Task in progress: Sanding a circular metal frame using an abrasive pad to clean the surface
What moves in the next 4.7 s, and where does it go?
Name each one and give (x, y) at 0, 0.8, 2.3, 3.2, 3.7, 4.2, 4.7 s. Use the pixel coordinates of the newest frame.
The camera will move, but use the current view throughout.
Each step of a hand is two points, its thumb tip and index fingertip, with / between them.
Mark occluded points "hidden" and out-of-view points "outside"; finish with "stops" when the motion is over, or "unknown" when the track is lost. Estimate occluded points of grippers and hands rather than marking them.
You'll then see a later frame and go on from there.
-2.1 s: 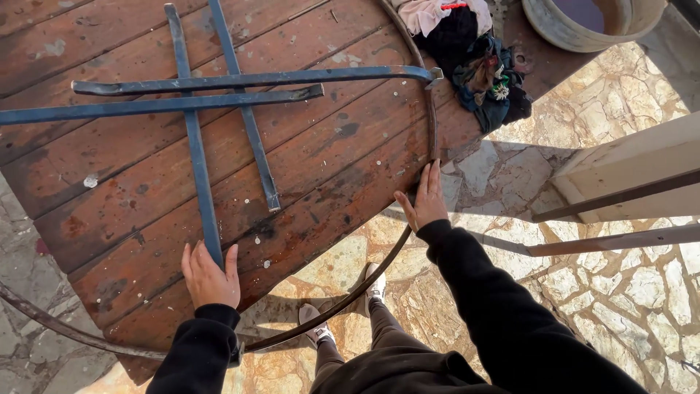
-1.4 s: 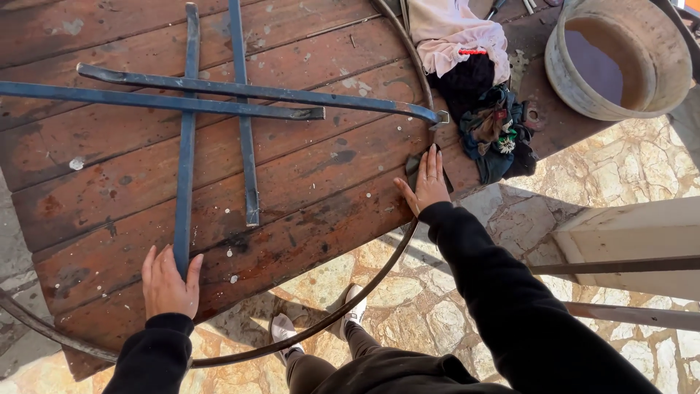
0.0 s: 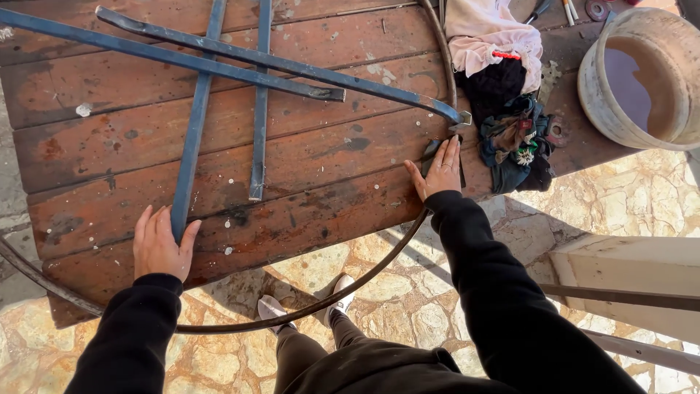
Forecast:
dark sandpaper sheet: (440, 158) (437, 161) (397, 227) (358, 265) (336, 286) (390, 245) (372, 247)
left hand: (199, 223)/(170, 207) (200, 223)/(171, 207) (201, 234)/(162, 205) (214, 243)/(191, 210) (216, 245)/(192, 213) (215, 244)/(193, 213) (213, 248)/(196, 218)
right hand: (404, 165)/(445, 140) (407, 169)/(443, 144) (362, 229)/(411, 217) (322, 258)/(375, 256) (298, 282)/(352, 280) (360, 242)/(402, 234) (340, 242)/(387, 237)

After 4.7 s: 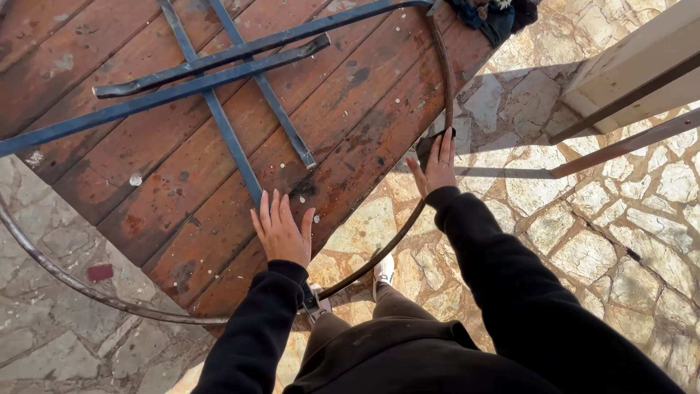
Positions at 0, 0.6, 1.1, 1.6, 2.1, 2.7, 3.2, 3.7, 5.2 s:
dark sandpaper sheet: (432, 148) (371, 244) (393, 224) (345, 265) (394, 223) (413, 195) (389, 229) (411, 200) (423, 181)
left hand: (315, 211)/(287, 197) (323, 217)/(302, 199) (324, 221)/(305, 205) (325, 218)/(304, 202) (327, 221)/(306, 204) (322, 221)/(304, 204) (323, 218)/(303, 202) (321, 217)/(306, 202) (322, 212)/(303, 198)
right hand: (404, 158)/(438, 136) (339, 254)/(383, 236) (369, 226)/(406, 214) (320, 278)/(358, 258) (376, 226)/(405, 211) (385, 201)/(420, 184) (357, 248)/(397, 220) (382, 216)/(417, 188) (401, 198)/(431, 166)

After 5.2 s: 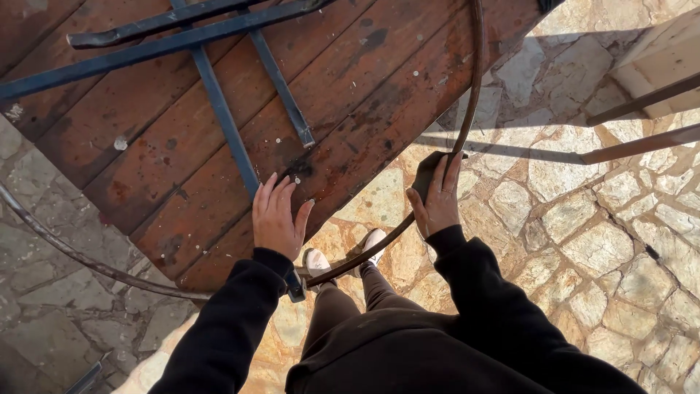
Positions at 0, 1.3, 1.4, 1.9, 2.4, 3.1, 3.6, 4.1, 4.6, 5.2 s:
dark sandpaper sheet: (432, 172) (317, 282) (320, 282) (326, 268) (355, 247) (437, 152) (445, 128) (466, 58) (468, 60) (471, 62)
left hand: (313, 203)/(294, 186) (310, 210)/(291, 193) (313, 209)/(293, 192) (312, 209)/(293, 193) (311, 212)/(295, 195) (310, 211)/(295, 192) (307, 206)/(294, 190) (312, 211)/(298, 193) (316, 216)/(302, 202) (319, 207)/(298, 184)
right hand: (405, 189)/(444, 155) (286, 298)/(320, 270) (289, 294)/(323, 267) (300, 279)/(335, 255) (325, 255)/(366, 235) (407, 165)/(448, 138) (416, 150)/(451, 114) (428, 93)/(464, 50) (435, 54)/(463, 9) (438, 109)/(457, 47)

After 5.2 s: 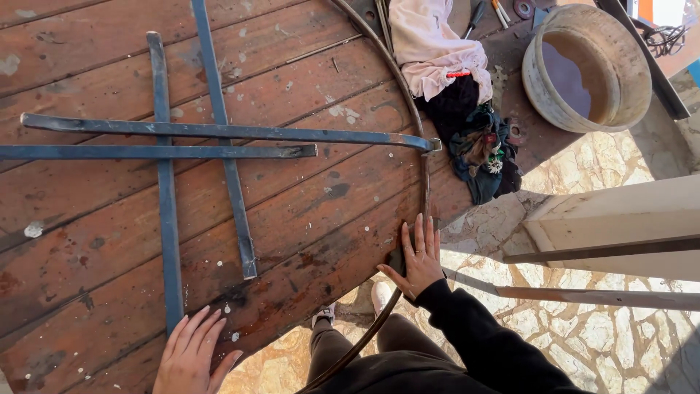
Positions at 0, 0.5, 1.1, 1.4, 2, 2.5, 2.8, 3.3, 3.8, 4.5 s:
dark sandpaper sheet: (413, 241) (404, 276) (403, 243) (447, 209) (569, 85) (572, 76) stops
dark green patterned rag: (483, 151) (483, 151) (483, 151) (483, 151) (483, 151) (477, 156) (486, 156) (550, 221) (535, 203) (446, 210)
left hand: (240, 350)/(225, 319) (311, 324)/(282, 298) (446, 265)/(439, 265) (498, 233)/(491, 231) (588, 217)/(578, 202) (532, 227)/(515, 214) (519, 237)/(500, 223) (540, 239)/(514, 203) (501, 229)/(512, 228) (431, 309)/(430, 299)
right hand: (379, 267)/(404, 223) (399, 268)/(407, 232) (423, 245)/(419, 214) (513, 244)/(505, 211) (618, 111)/(624, 96) (470, 151)/(480, 115) (519, 123)/(503, 122) (608, 190)/(556, 192) (601, 136)/(592, 130) (436, 172)/(441, 152)

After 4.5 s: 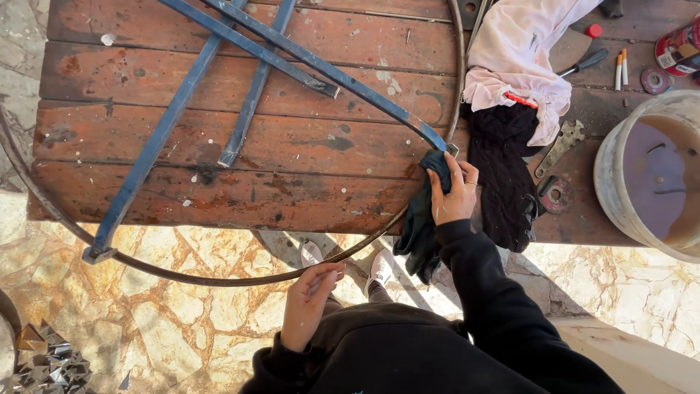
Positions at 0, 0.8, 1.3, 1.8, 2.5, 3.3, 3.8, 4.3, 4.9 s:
dark green patterned rag: (424, 217) (416, 228) (409, 221) (414, 221) (333, 307) (413, 210) (410, 227) (398, 223) (294, 282)
left hand: (334, 275)/(341, 269) (287, 297)/(270, 290) (270, 309)/(259, 299) (250, 324)/(246, 311) (271, 354)/(270, 341) (81, 288)/(72, 278) unknown
right hand: (431, 171)/(446, 155) (425, 177)/(431, 162) (422, 183)/(428, 167) (441, 175)/(445, 178) (355, 283)/(364, 266) (437, 165)/(450, 172) (435, 183)/(454, 193) (423, 193)/(433, 207) (318, 261)/(322, 277)

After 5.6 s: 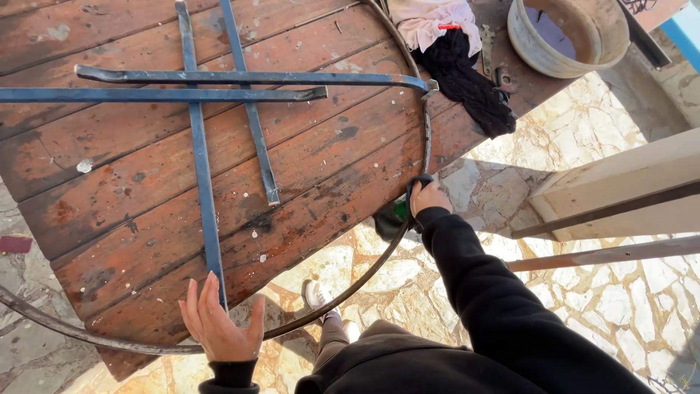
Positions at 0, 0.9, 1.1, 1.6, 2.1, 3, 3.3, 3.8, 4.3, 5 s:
dark green patterned rag: (398, 211) (383, 259) (378, 255) (356, 280) (284, 334) (314, 310) (277, 338) (251, 365) (312, 380) outside
left hand: (261, 300)/(214, 281) (267, 300)/(224, 283) (266, 304)/(227, 283) (269, 311)/(228, 288) (250, 314)/(224, 290) (219, 329)/(204, 299) (210, 329)/(197, 302) (211, 321)/(196, 298) outside/(167, 388) outside/(305, 378)
right hand: (417, 182)/(431, 190) (403, 214)/(409, 225) (399, 218)/(405, 231) (384, 249)/(391, 254) (311, 308)/(314, 313) (348, 284)/(351, 293) (302, 314)/(300, 321) (254, 332)/(255, 341) outside/(329, 387) outside

